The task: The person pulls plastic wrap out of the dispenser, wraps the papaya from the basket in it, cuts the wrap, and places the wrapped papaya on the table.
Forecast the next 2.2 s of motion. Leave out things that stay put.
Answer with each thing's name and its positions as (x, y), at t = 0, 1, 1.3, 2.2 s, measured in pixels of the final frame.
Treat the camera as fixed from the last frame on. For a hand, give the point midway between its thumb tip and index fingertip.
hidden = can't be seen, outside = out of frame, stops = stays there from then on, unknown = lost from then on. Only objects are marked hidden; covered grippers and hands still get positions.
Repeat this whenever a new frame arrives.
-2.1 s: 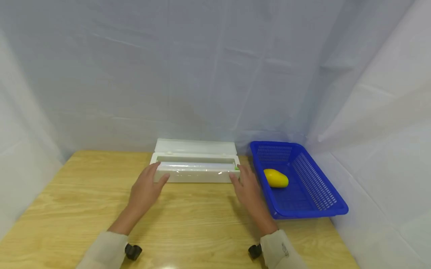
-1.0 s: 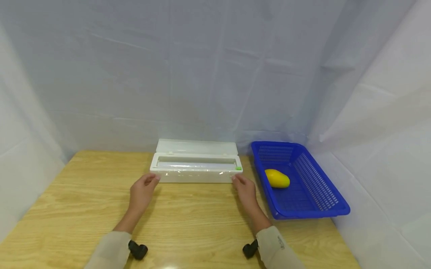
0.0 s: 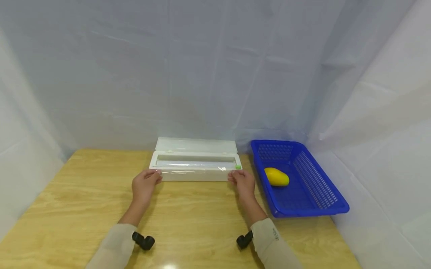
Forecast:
left hand: (157, 171) (157, 169) (157, 163) (158, 156)
right hand: (227, 171) (226, 170) (227, 164) (228, 157)

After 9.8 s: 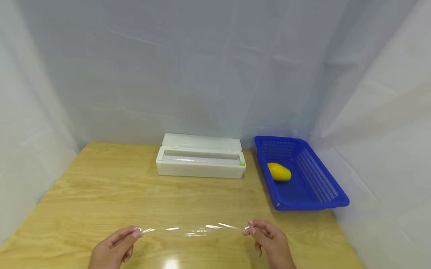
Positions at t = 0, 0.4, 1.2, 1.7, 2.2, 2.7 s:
clear plastic wrap sheet: (198, 197) (196, 203) (197, 202) (197, 204) stops
left hand: (140, 226) (142, 237) (143, 234) stops
right hand: (241, 224) (236, 234) (232, 233) (230, 231) (239, 231) (257, 201)

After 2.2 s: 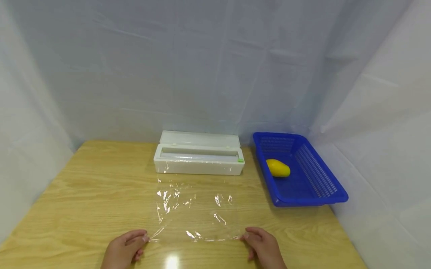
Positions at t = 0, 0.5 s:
right hand: (238, 228) (256, 199)

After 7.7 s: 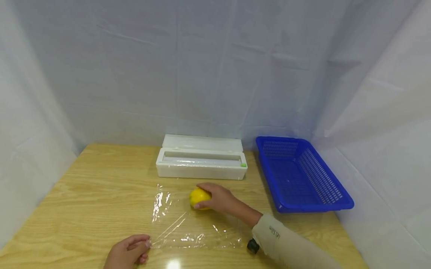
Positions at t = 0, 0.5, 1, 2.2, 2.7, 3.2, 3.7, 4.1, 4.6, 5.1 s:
yellow papaya: (205, 199) (206, 199) (205, 199) (205, 199) (205, 199) (205, 199) (206, 195) (206, 195) (206, 191) (207, 189)
clear plastic wrap sheet: (198, 210) (198, 210) (197, 210) (198, 206) (200, 199) (200, 194) (200, 189) (200, 187) stops
left hand: (147, 238) (146, 238) (147, 234) (150, 229) (153, 213) (153, 196) (156, 181) (159, 175) (160, 176) (163, 176)
right hand: (191, 193) (203, 192) (223, 238) (234, 228) (236, 204) (234, 186) (233, 176) stops

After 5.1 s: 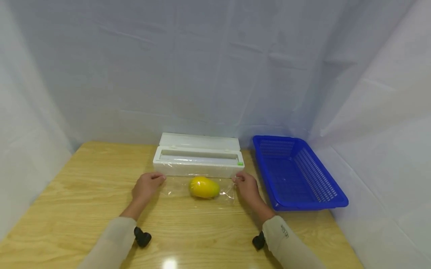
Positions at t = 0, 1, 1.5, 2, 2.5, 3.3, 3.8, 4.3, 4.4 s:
left hand: (161, 175) (160, 177) (160, 176) (158, 178) (159, 179) (173, 178) (193, 181) stops
right hand: (228, 176) (228, 179) (228, 178) (227, 178) (226, 177) (219, 175) (203, 183) stops

